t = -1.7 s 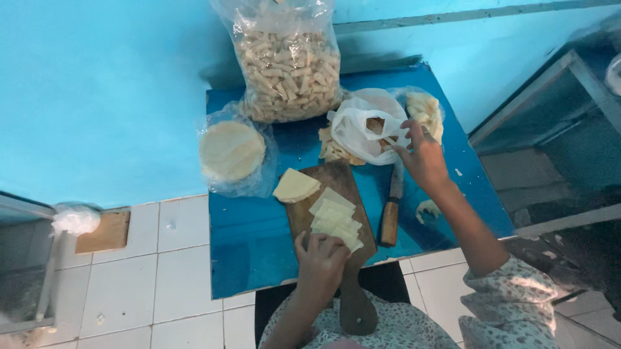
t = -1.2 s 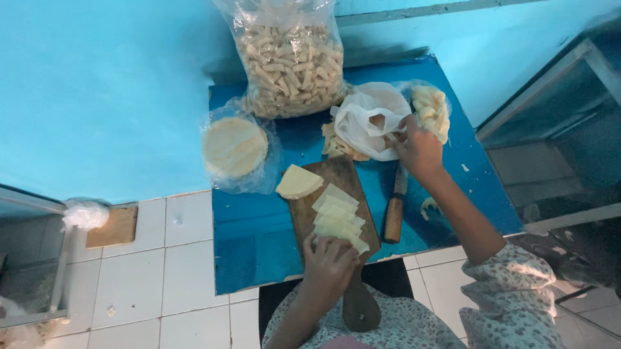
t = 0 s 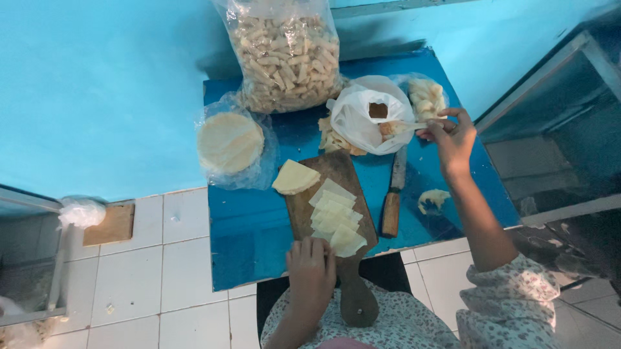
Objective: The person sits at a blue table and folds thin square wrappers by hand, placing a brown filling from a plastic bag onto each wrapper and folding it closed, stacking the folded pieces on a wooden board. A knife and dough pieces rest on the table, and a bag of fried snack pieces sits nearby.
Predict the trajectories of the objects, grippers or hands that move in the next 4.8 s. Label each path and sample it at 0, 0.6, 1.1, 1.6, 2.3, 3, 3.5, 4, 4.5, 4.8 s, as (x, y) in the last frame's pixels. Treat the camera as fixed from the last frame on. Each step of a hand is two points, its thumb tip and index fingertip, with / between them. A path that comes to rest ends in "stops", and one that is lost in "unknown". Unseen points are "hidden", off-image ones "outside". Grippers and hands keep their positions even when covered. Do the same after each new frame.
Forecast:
small white plastic spoon: (403, 127) (361, 237) (357, 244) (361, 257) (411, 129) (399, 144) stops
left hand: (331, 252)/(326, 249) (325, 253)/(319, 240) (328, 254)/(321, 240) (329, 255)/(323, 240) (335, 256)/(332, 243) (341, 260)/(341, 253) (341, 260)/(339, 253) (339, 260)/(339, 253) (340, 259)/(339, 251) (339, 259)/(336, 246)
right hand: (427, 114)/(437, 105) (384, 230)/(391, 220) (385, 245)/(390, 243) (390, 256)/(399, 250) (435, 129)/(451, 121) (365, 251)/(370, 227) (366, 249)/(370, 226) (364, 251)/(375, 230) (352, 258)/(363, 239) (347, 261)/(359, 244)

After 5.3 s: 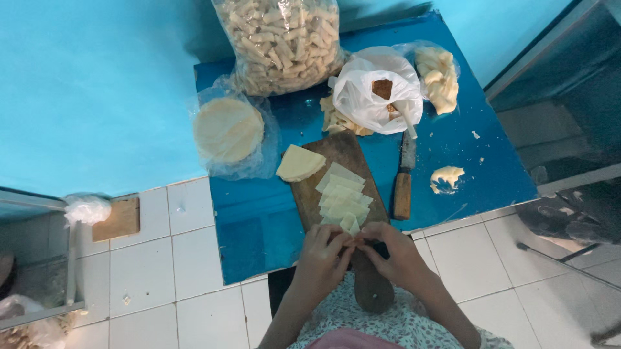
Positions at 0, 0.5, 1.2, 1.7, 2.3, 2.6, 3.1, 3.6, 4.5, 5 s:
thin pale pastry wrapper: (351, 229) (349, 227) (349, 228) (349, 226) (349, 226) (349, 225) (343, 224) (342, 222) (338, 209) (362, 174)
left hand: (350, 250)/(348, 239) (344, 243)/(345, 236) (343, 236)/(343, 231) (348, 240)/(345, 235) (345, 236)/(344, 231) (340, 235)/(342, 233) (343, 233)/(339, 227) (342, 233)/(340, 228) (329, 223)/(327, 207) (345, 225)/(341, 206)
right hand: (362, 250)/(367, 233) (359, 248)/(362, 233) (359, 237)/(357, 215) (359, 242)/(359, 227) (357, 237)/(355, 224) (360, 231)/(354, 213) (354, 236)/(351, 229) (354, 233)/(352, 223) (354, 219)/(351, 208) (359, 177)/(360, 149)

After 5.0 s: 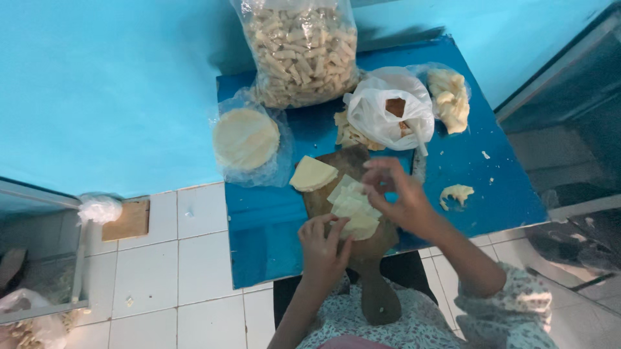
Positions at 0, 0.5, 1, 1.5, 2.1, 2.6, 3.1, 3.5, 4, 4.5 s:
small white plastic spoon: (418, 138) (418, 138) (416, 137) (413, 118) (415, 119) (424, 121) (389, 179) (365, 220) (367, 229) (406, 176)
left hand: (350, 238)/(347, 219) (354, 236)/(345, 217) (349, 238)/(342, 222) (347, 239)/(340, 223) (337, 236)/(325, 223) (340, 237)/(334, 232) (335, 237)/(328, 224) (336, 236)/(329, 222) (336, 235)/(327, 224) (337, 237)/(334, 227)
right hand: (366, 190)/(369, 163) (389, 30)/(403, 4) (411, 145)/(420, 127) (415, 117)/(420, 103) (428, 105)/(429, 91) (448, 104)/(455, 90) (418, 166)/(418, 152) (390, 218)/(392, 204) (393, 231)/(393, 224) (436, 184)/(445, 174)

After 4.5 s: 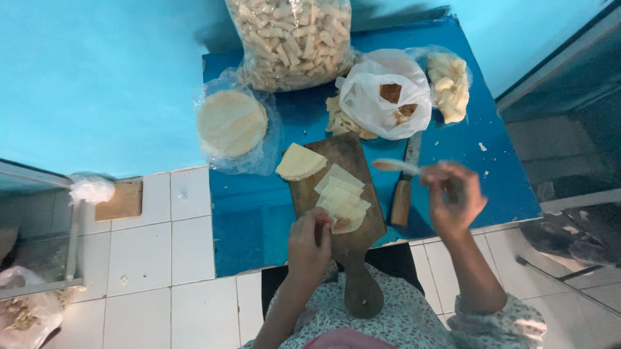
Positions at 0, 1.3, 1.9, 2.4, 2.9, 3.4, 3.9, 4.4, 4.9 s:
small white plastic spoon: (399, 167) (421, 124) stops
thin pale pastry wrapper: (344, 221) (347, 220) (343, 220) (343, 219) (341, 215) (339, 216) (339, 216) (339, 211) (337, 208)
left hand: (327, 226)/(324, 216) (340, 228)/(338, 217) (339, 232)/(339, 223) (338, 233)/(339, 224) (336, 224)/(336, 218) (337, 226)/(336, 221) (336, 226)/(337, 219) (335, 220)/(334, 216) (334, 223)/(333, 215)
right hand: (429, 175)/(438, 166) (365, 221)/(376, 207) (354, 238)/(358, 218) (354, 238)/(355, 219) (353, 222)/(349, 202) (350, 228)/(348, 216) (349, 226)/(347, 213) (352, 220)/(345, 212) (352, 216)/(341, 202)

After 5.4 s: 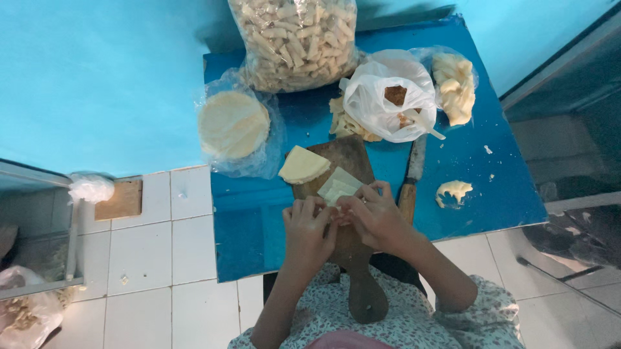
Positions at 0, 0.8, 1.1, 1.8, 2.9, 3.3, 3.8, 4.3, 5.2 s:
small white plastic spoon: (426, 127) (426, 127) (426, 127) (426, 127) (426, 127) (426, 127) (426, 127) (426, 127) (418, 104)
thin pale pastry wrapper: (337, 207) (336, 193) (342, 201) (334, 98) (374, 33) (375, 32) outside hidden hidden
left hand: (335, 221)/(333, 214) (327, 205)/(322, 190) (342, 211)/(339, 191) (331, 207)/(318, 185) (341, 213)/(334, 197) (351, 212)/(344, 196) (351, 212)/(343, 197) (339, 207)/(329, 193) (330, 204)/(325, 200)
right hand: (349, 218)/(341, 203) (349, 201)/(345, 183) (353, 200)/(348, 172) (355, 88)/(333, 50) (390, 42)/(385, 21) (367, 32)/(359, 18) outside outside (420, 95)/(421, 78)

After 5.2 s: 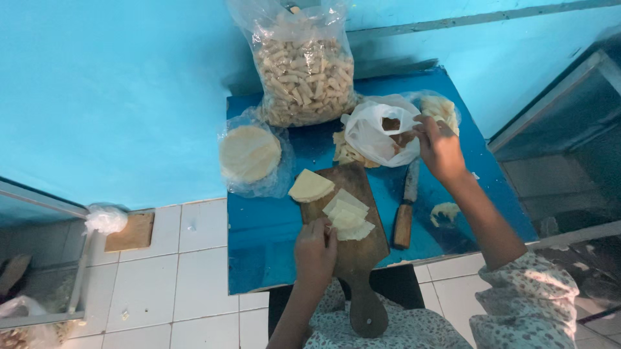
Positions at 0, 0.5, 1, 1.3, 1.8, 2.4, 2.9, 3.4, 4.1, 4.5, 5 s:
small white plastic spoon: (411, 135) (413, 135) (406, 174) (367, 223) (363, 233) (398, 192) (416, 149) stops
left hand: (334, 230)/(329, 227) (333, 233)/(328, 232) (332, 233)/(328, 228) (333, 236)/(329, 233) (335, 239)/(330, 234) (331, 242)/(334, 234) (339, 242)/(339, 236) (345, 244)/(340, 230) (348, 249)/(345, 241) (342, 247)/(344, 240) (341, 242)/(342, 236)
right hand: (414, 129)/(413, 114) (425, 121)/(434, 107) (430, 168)/(437, 153) (389, 219)/(394, 203) (389, 241)/(388, 235) (424, 205)/(432, 197) (406, 190)/(411, 165) (364, 240)/(365, 217) (359, 254)/(358, 231) (359, 252)/(357, 231) (356, 243)/(354, 222)

